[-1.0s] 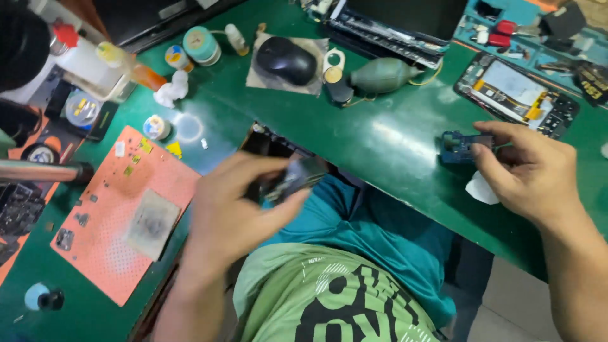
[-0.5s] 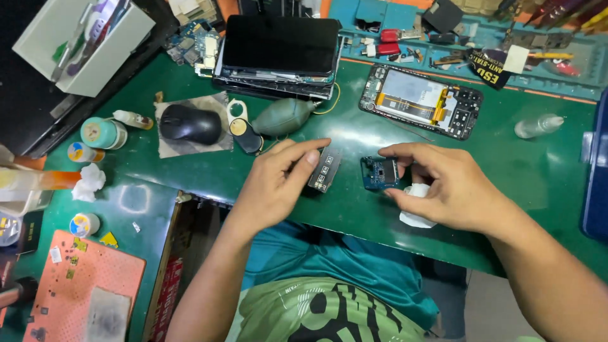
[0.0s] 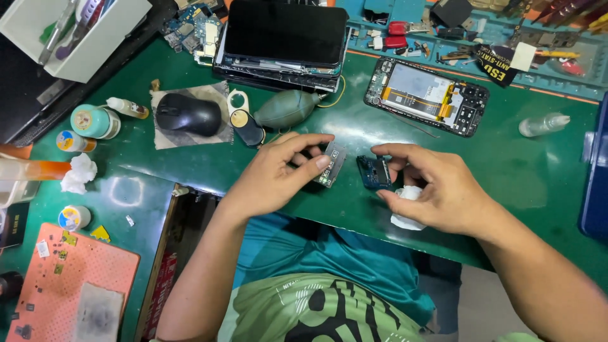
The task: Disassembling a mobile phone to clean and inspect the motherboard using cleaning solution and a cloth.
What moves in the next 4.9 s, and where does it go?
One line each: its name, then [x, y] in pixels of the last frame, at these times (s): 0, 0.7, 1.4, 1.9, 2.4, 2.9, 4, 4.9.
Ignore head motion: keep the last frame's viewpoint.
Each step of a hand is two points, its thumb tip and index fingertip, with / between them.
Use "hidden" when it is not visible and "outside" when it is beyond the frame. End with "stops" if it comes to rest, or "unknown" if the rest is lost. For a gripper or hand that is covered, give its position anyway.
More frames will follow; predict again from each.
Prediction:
gray metal-faced block: [330, 165] [353, 155] [346, 161] [340, 154] [349, 153] [354, 156] [350, 154] [345, 159]
small blue phone motherboard: [375, 172] [388, 160] [377, 157] [367, 160] [372, 157] [378, 157] [377, 160] [373, 156]
left hand: [324, 161]/[333, 141] [352, 183]/[355, 156] [348, 187]/[342, 137] [343, 180]/[330, 121] [361, 184]/[366, 110] [368, 177]/[382, 128] [367, 181]/[368, 109] [369, 175]/[364, 133]
right hand: [381, 196]/[375, 152] [385, 186]/[385, 137] [377, 180]/[378, 133] [365, 182]/[372, 138] [370, 182]/[374, 137] [379, 185]/[397, 158] [377, 176]/[380, 144] [367, 175]/[376, 149]

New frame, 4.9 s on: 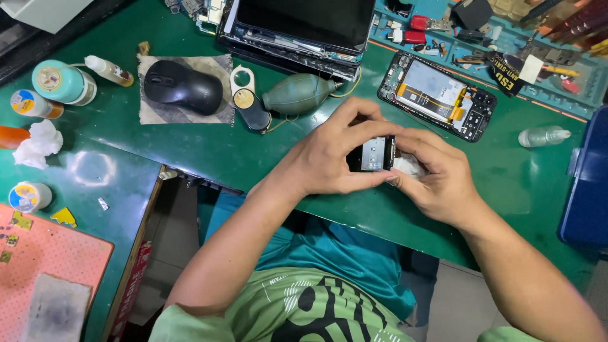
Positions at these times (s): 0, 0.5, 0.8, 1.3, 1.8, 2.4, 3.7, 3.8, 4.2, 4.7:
left hand: [396, 172]/[399, 128] [390, 185]/[397, 100] [387, 190]/[397, 108] [385, 194]/[395, 111] [387, 194]/[401, 115] [386, 203]/[410, 104] [381, 198]/[394, 113] [381, 193]/[394, 112] [385, 182]/[395, 113] [383, 184]/[394, 109]
right hand: [383, 172]/[394, 146] [397, 174]/[396, 140] [406, 171]/[391, 148] [397, 172]/[389, 153] [392, 171]/[392, 156] [389, 179]/[395, 167] [399, 178]/[403, 147] [400, 178]/[408, 142] [393, 181]/[401, 145] [394, 182]/[402, 145]

